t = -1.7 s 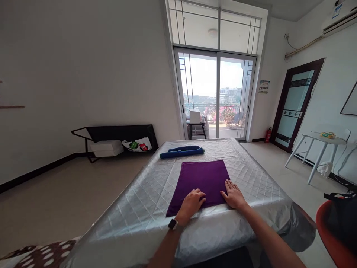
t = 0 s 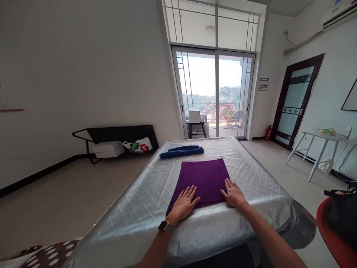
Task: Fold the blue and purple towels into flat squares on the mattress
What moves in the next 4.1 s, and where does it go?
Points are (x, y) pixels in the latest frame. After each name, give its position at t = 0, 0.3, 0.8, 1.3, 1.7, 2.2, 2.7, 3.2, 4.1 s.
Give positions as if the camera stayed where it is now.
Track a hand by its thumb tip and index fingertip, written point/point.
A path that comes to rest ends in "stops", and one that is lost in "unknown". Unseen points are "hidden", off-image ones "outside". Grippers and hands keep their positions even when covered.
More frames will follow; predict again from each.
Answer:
left hand: (198, 198)/(196, 188) (186, 202)/(182, 192) (195, 195)/(192, 187) (212, 186)/(212, 179) (185, 186)/(183, 180) (186, 188)/(184, 181) (198, 181)/(198, 174) (201, 169)/(199, 165) (187, 168)/(183, 165)

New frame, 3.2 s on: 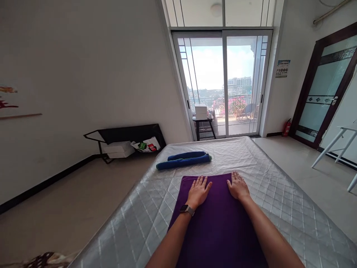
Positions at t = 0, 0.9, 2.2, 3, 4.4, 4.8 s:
left hand: (209, 185)/(206, 177) (191, 183)/(186, 177) (191, 183)/(186, 177) (209, 184)/(203, 177) (225, 199)/(221, 187) (195, 198)/(188, 189)

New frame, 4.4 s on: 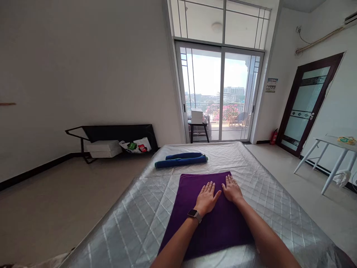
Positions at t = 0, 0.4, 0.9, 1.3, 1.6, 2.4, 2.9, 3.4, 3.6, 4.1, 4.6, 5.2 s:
left hand: (219, 195)/(216, 185) (193, 194)/(186, 186) (192, 194)/(185, 186) unknown
right hand: (222, 183)/(226, 175) (224, 183)/(228, 176) (226, 193)/(230, 183) (226, 193)/(229, 184) (225, 192)/(229, 183) (229, 210)/(233, 197) (230, 210)/(233, 196) (232, 213)/(231, 201) (241, 229)/(235, 224) (248, 231)/(242, 233) (246, 227)/(240, 227) (248, 204)/(247, 209)

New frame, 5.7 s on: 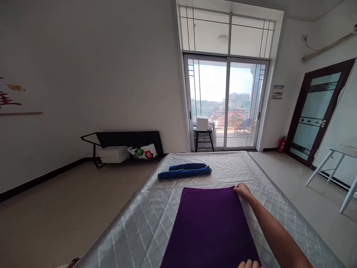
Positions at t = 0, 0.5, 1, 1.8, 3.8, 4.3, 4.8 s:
purple towel: (211, 226) (222, 225) (255, 222) (232, 159) (234, 167) stops
blue towel: (187, 166) (187, 166) (187, 166) (187, 166) (187, 166) (186, 166) (195, 171)
right hand: (234, 189)/(235, 189) (263, 184)/(262, 183) (296, 171)/(293, 168) (254, 157)/(255, 159) (208, 184)/(203, 183) (201, 165)/(200, 163) (200, 169)/(204, 169)

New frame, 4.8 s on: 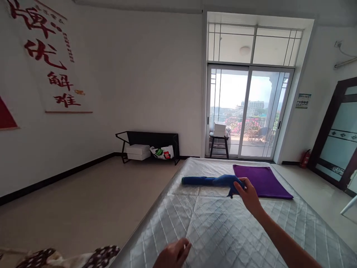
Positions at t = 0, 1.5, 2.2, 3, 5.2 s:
blue towel: (228, 182) outside outside outside outside
left hand: (191, 243)/(189, 253) outside outside unknown
right hand: (234, 182)/(235, 181) outside outside outside (308, 234)/(301, 235)

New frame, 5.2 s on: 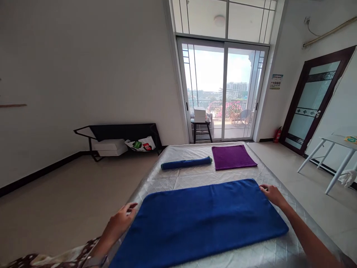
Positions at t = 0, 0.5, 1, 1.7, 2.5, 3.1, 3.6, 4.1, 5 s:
left hand: (134, 207)/(138, 207) (150, 192)/(153, 190) (156, 196)/(163, 190) (161, 200)/(164, 190) (162, 197)/(164, 189) (162, 196)/(163, 188) (162, 197)/(163, 189) (162, 197)/(164, 190) (190, 220)/(193, 207)
right hand: (260, 187)/(257, 189) (255, 177)/(254, 179) (248, 181)/(245, 176) (240, 184)/(243, 178) (192, 199)/(195, 187) (254, 182)/(257, 176) (212, 201)/(213, 190) (253, 191)/(256, 184) (220, 210)/(222, 197)

